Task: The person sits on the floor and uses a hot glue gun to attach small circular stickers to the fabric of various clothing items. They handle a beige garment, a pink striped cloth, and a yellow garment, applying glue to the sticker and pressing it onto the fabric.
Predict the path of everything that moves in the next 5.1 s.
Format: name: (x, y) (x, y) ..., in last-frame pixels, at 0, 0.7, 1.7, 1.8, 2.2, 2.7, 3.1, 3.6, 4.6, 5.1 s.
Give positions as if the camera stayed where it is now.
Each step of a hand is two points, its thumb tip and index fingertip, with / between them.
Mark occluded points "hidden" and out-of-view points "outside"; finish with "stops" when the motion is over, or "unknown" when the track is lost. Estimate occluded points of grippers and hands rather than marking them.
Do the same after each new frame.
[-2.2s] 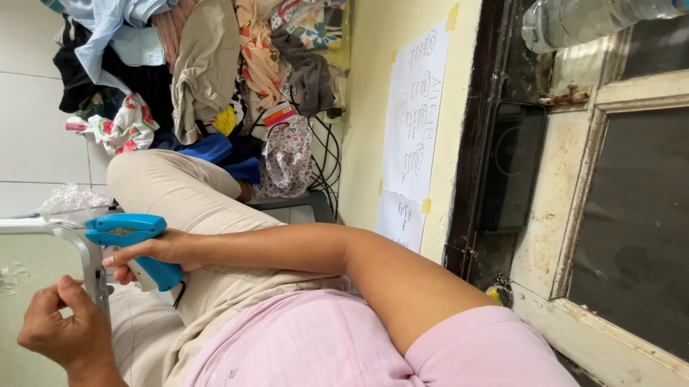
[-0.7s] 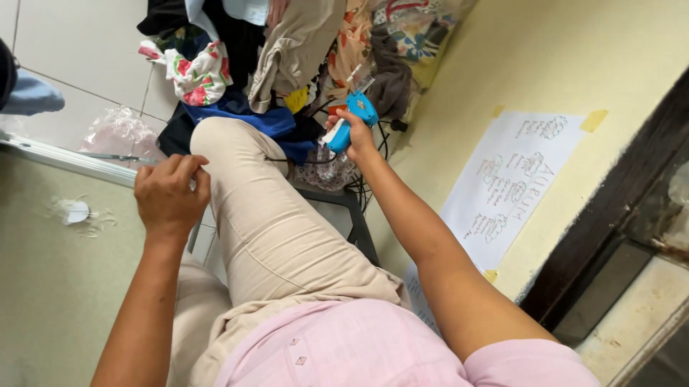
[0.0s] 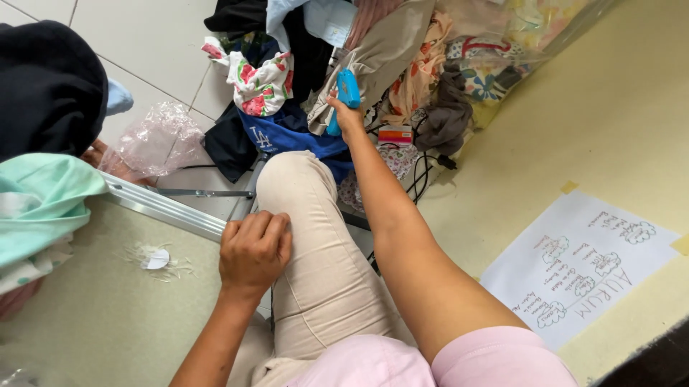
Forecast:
blue tagging gun: (344, 99) (356, 99) outside outside outside outside outside outside outside outside
beige garment with tan patch: (371, 65) (375, 56) (403, 336) (365, 385) outside outside outside (196, 368) outside outside
left hand: (281, 223)/(285, 223) (280, 223)/(283, 223) outside outside outside outside outside outside outside outside
right hand: (323, 97)/(330, 93) (340, 92)/(342, 83) outside outside outside outside outside outside outside outside

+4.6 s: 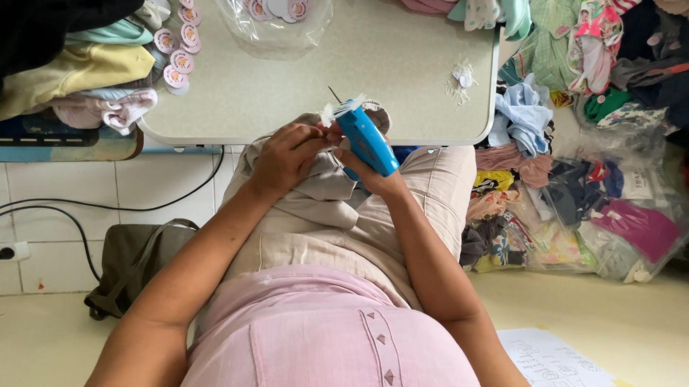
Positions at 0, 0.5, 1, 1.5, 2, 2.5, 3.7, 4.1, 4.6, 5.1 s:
blue tagging gun: (364, 137) (363, 128) (357, 131) (396, 121) (485, 130) (465, 125) (388, 137) (436, 128) (420, 128) (387, 150)
beige garment with tan patch: (318, 177) (321, 175) (322, 173) (325, 169) (324, 166) (322, 152) (285, 135) (317, 140) (315, 142) (309, 150)
left hand: (322, 143)/(330, 142) (323, 138)/(323, 140) (324, 144)/(322, 148) (323, 139)/(324, 138) (314, 127)/(316, 121) (308, 183)/(274, 132) (302, 101)/(298, 91) (300, 112)/(308, 104) (313, 120)/(316, 97) (317, 118)/(326, 110)
right hand: (326, 153)/(325, 128) (336, 141)/(333, 122) (327, 149)/(331, 122) (361, 124)/(366, 108) (473, 109)/(481, 103) (450, 108)/(456, 99) (361, 142)/(361, 125) (412, 121)/(412, 111) (387, 129)/(393, 113) (349, 159)/(350, 139)

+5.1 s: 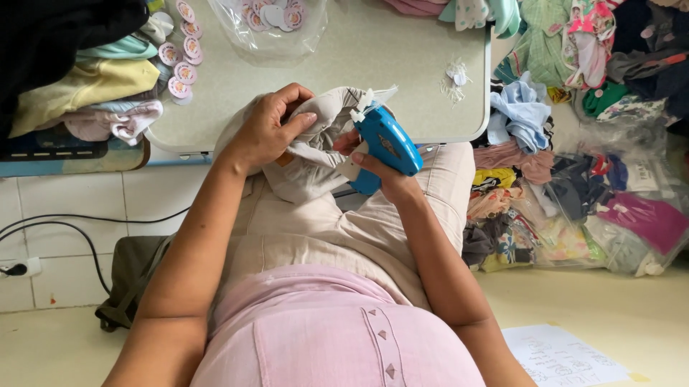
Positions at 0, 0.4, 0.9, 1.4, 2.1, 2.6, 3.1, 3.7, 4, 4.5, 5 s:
blue tagging gun: (382, 145) (389, 144) (386, 136) (389, 117) (391, 117) (393, 121) (408, 130) (382, 156) (383, 156) (384, 154) (375, 156)
beige garment with tan patch: (307, 148) (304, 151) (301, 154) (310, 146) (310, 139) (312, 140) (315, 147) (302, 162) (302, 162) (302, 162) (302, 154)
round pink paper tag: hidden hidden hidden hidden hidden (297, 27) (301, 78) (333, 107) (337, 110) (353, 126) hidden
left hand: (313, 117)/(322, 109) (319, 131)/(328, 115) (327, 144)/(330, 132) (304, 119)/(303, 120) (293, 34)/(291, 11) (299, 24)/(304, 30) (312, 84)/(294, 86) (334, 114)/(326, 103) (338, 116)/(330, 104) (347, 133)/(353, 123) (307, 120)/(308, 116)
right hand: (346, 155)/(346, 136) (354, 152)/(354, 135) (352, 156)/(346, 129) (355, 133)/(358, 114) (367, 129)/(365, 114) (370, 134)/(366, 118) (385, 139)/(380, 119) (355, 171)/(347, 151) (351, 172)/(345, 151) (355, 170)/(345, 150) (352, 171)/(342, 165)

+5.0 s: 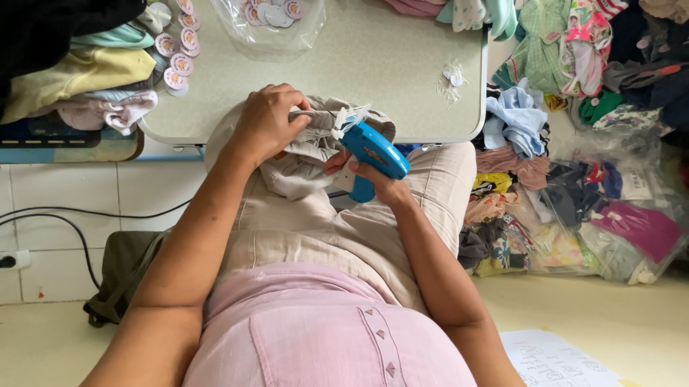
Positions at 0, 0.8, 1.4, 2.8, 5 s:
blue tagging gun: (371, 154) (371, 150) (362, 157) (360, 152) (355, 133)
left hand: (306, 117)/(307, 113) (309, 114)/(319, 112) (323, 122)/(337, 98) (329, 109)/(341, 105) unknown
right hand: (349, 168)/(339, 162) (349, 166)/(341, 162) (339, 160)/(341, 151) (342, 154)/(349, 139) (338, 154)/(336, 154)

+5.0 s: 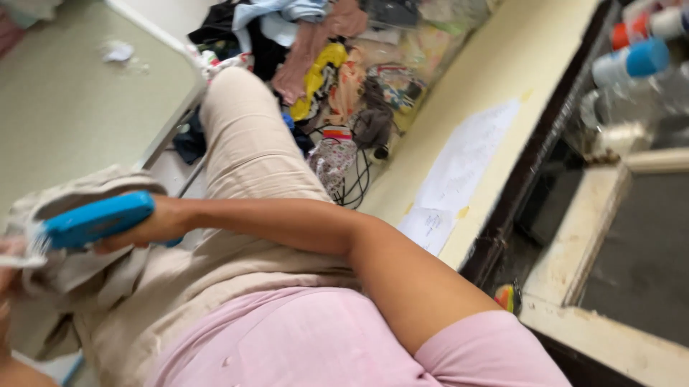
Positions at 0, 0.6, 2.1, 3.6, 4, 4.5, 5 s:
blue tagging gun: (97, 220) (139, 192) (166, 172) (150, 176) (192, 154) (184, 142) (131, 255)
beige garment with tan patch: hidden (88, 263) (80, 251) (29, 324) (77, 295) (10, 335) outside
round pink paper tag: hidden hidden (154, 208) (114, 233) (160, 197) (75, 256) (29, 265)
right hand: (103, 253)/(114, 249) (128, 224)/(137, 228) (157, 210)/(152, 192) (145, 194)/(127, 191) (180, 175)/(159, 169) (173, 172)/(153, 160) (142, 291)/(116, 277)

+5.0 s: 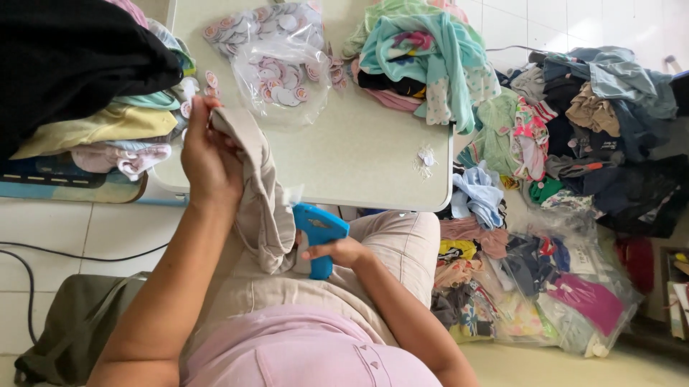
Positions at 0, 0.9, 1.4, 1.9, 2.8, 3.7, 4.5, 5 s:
blue tagging gun: (319, 232) (340, 223) (381, 208) (382, 214) (383, 228) outside (514, 59) (466, 243)
beige garment with tan patch: (261, 199) (293, 202) (332, 195) (344, 200) (313, 188) outside outside hidden
round pink paper tag: (323, 201) (262, 151) hidden hidden hidden hidden hidden hidden
left hand: (196, 103)/(218, 110) (263, 152)/(274, 161) (300, 158)/(315, 157) (312, 158)/(329, 161) (224, 103)/(238, 124) (353, 16)/(361, 27) (350, 80)/(358, 88) (324, 154)/(330, 162)
right hand: (300, 255)/(293, 228) (318, 233)/(314, 208) (364, 218)/(346, 212) (372, 214)/(354, 201) (428, 233)/(413, 205) outside (487, 86)/(514, 55) (436, 244)/(451, 233)

